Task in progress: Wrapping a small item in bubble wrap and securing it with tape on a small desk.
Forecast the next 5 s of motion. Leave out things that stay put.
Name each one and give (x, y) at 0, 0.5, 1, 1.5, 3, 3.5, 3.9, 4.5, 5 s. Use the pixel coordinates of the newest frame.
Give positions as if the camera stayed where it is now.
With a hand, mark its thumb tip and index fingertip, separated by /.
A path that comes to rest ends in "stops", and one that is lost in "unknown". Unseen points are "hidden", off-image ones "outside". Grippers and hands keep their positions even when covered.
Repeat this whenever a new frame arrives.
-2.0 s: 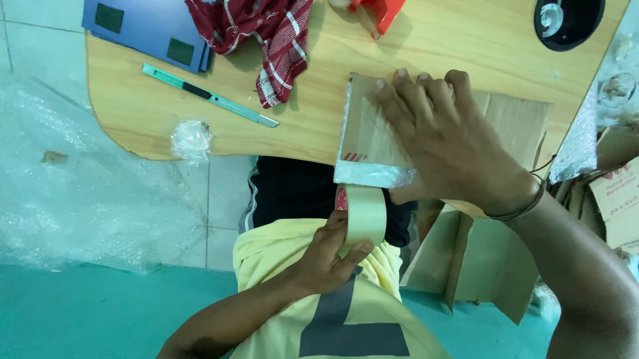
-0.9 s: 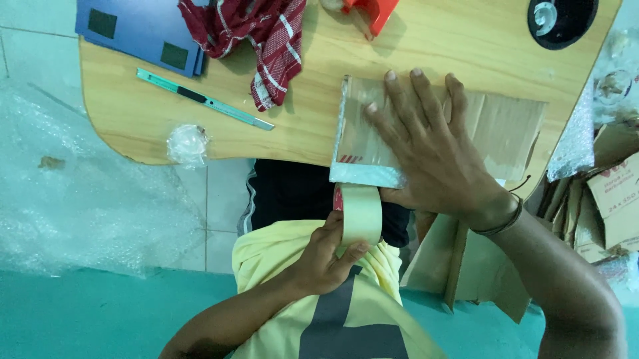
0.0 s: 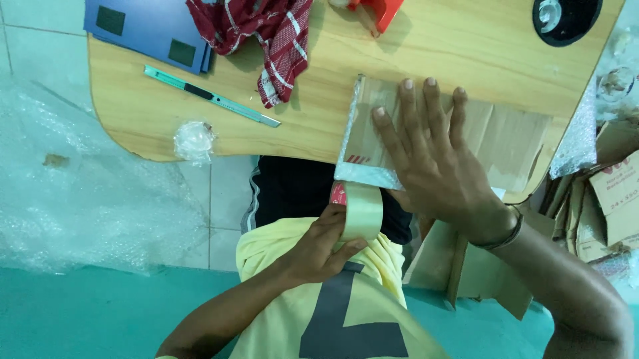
cardboard and bubble wrap package: (442, 143) (450, 146) (471, 164) (478, 153) (536, 101) (542, 94) (546, 95) (540, 97) (538, 83)
roll of clear packing tape: (357, 210) (364, 214) (383, 228) (415, 197) (465, 132) (443, 127) (446, 126) (454, 127) (463, 114)
left hand: (361, 244)/(366, 228) (366, 249)/(371, 231) (381, 265)/(385, 246) (409, 239)/(422, 213) (454, 170)/(447, 156) (439, 145)/(429, 151) (442, 144)/(430, 150) (462, 131)/(438, 148) (483, 107)/(460, 124)
right hand: (379, 175)/(380, 108) (408, 176)/(391, 107) (436, 194)/(415, 119) (468, 180)/(426, 96) (514, 95)/(469, 84) (511, 95)/(491, 29) (514, 98)/(486, 41) (506, 101)/(487, 45) (469, 57)/(496, 33)

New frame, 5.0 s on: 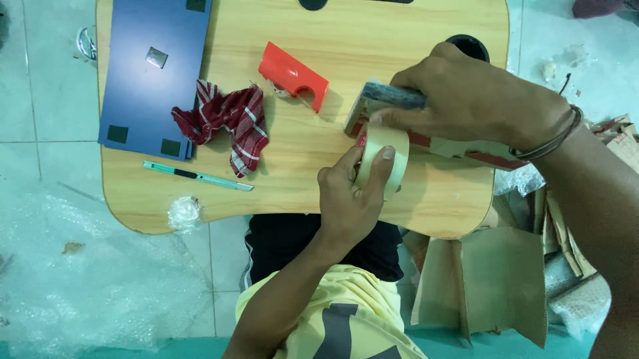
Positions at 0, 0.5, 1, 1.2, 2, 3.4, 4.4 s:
left hand: (389, 153)/(384, 167) (385, 177)/(389, 171) (397, 171)/(392, 173) (398, 171)/(395, 170) (360, 191)/(343, 149) (393, 174)/(371, 134) (406, 163)/(379, 141)
right hand: (382, 119)/(402, 99) (389, 112)/(415, 114) (408, 109)/(423, 108) (389, 105)/(417, 108) (387, 114)/(409, 104) (386, 126)/(407, 109) (407, 133)/(407, 108)

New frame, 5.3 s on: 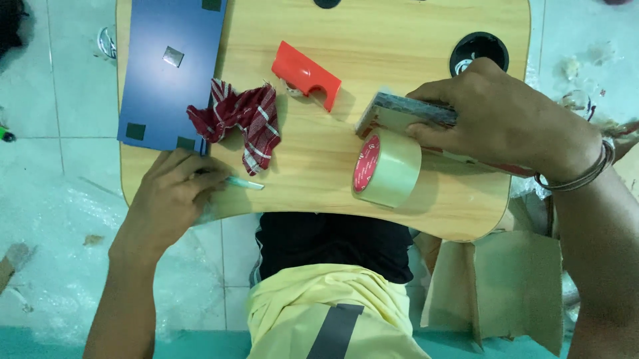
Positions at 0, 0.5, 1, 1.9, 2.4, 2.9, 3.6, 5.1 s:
cardboard and bubble wrap package: (444, 135) (454, 140) (460, 143) (454, 144) (454, 141) (447, 136) (448, 132) (439, 162)
roll of clear packing tape: (386, 168) (386, 168) (386, 168) (386, 168) (386, 168) (362, 199) (357, 194) (322, 202)
green utility knife: (212, 176) (290, 172) (379, 144) (381, 144) (349, 135) (345, 178) (338, 187) (293, 204)
left hand: (209, 195)/(225, 178) (279, 173)/(293, 159) (351, 142)/(368, 133) (358, 139)/(367, 136) (321, 133)/(328, 130) (361, 228)/(343, 165) (359, 220)/(336, 164) (327, 231)/(281, 177)
right hand: (420, 131)/(420, 97) (422, 136)/(418, 106) (421, 135)/(413, 110) (413, 137)/(410, 114) (417, 132)/(412, 108) (412, 133)/(411, 99) (386, 115)/(423, 91) (408, 213)/(409, 185)

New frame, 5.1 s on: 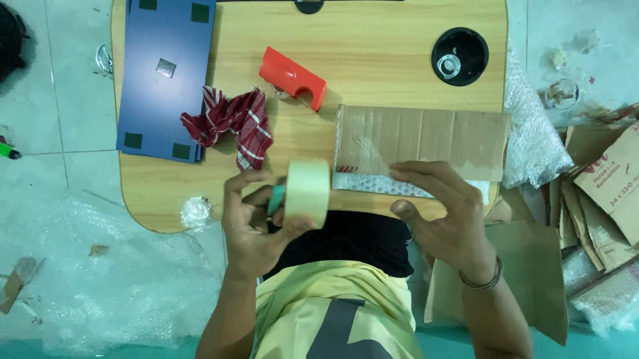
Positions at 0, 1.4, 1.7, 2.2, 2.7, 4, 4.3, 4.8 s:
roll of clear packing tape: (304, 193) (345, 199) (347, 201) (354, 200) stops
green utility knife: (277, 197) (336, 212) (340, 223) (348, 237) (349, 236) (360, 240) stops
left hand: (315, 224)/(266, 175) (374, 228)/(334, 185) (365, 235)/(332, 198) (379, 228)/(354, 225) (378, 228)/(354, 229) (377, 238)/(361, 230) stops
right hand: (389, 199)/(389, 172) (363, 200)/(371, 194) (374, 195)/(375, 196) (385, 193)/(383, 198) (393, 197)/(388, 212) (381, 206)/(382, 198) (379, 202)/(382, 195) (380, 213)/(383, 199)

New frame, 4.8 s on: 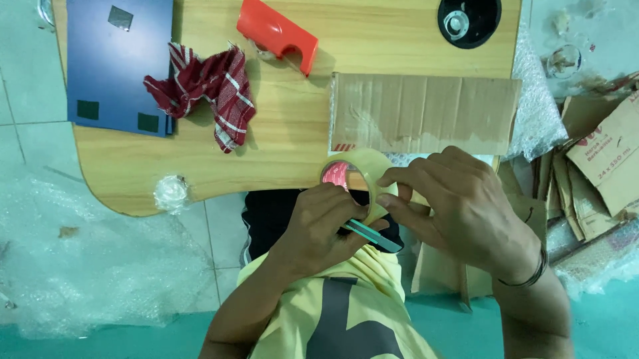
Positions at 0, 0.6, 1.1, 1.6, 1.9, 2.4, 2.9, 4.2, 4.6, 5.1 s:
right hand: (386, 198)/(389, 183) (387, 187)/(386, 175) (386, 185)/(386, 178) (398, 187)/(395, 182) (387, 202)/(381, 176) (391, 184)/(394, 183) (394, 183)/(404, 178) (395, 206)/(398, 191) (409, 190)/(403, 196) (408, 191)/(393, 194)

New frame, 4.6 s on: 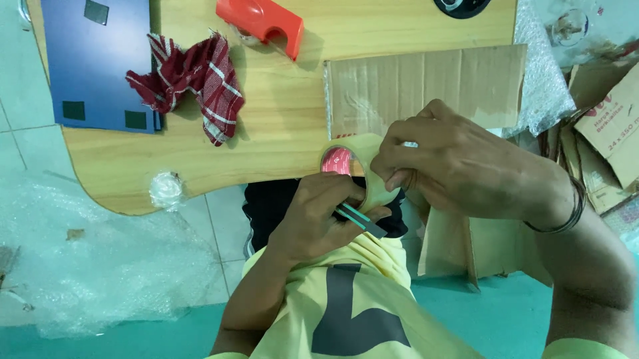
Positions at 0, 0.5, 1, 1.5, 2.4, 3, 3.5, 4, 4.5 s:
roll of clear packing tape: (356, 172) (357, 170) (357, 170) (356, 166) (356, 167) (357, 166) (430, 191) (485, 156) (489, 135)
green utility knife: (352, 214) (358, 215) (355, 214) (350, 204) (346, 199) (348, 198) (418, 249) (447, 207) (455, 184)
left hand: (381, 217)/(360, 205) (382, 217)/(362, 207) (382, 216)/(359, 206) (366, 211)/(356, 191) (380, 209)/(356, 195) (383, 212)/(355, 195) (412, 250)/(419, 224) (481, 207)/(480, 174) (491, 175)/(488, 160)
right hand: (401, 175)/(394, 182) (399, 176)/(385, 180) (402, 174)/(394, 181) (411, 177)/(393, 177) (412, 178)/(396, 181) (400, 182)/(399, 172) (492, 204)/(485, 199) (492, 93)/(485, 90) (470, 77)/(461, 72)

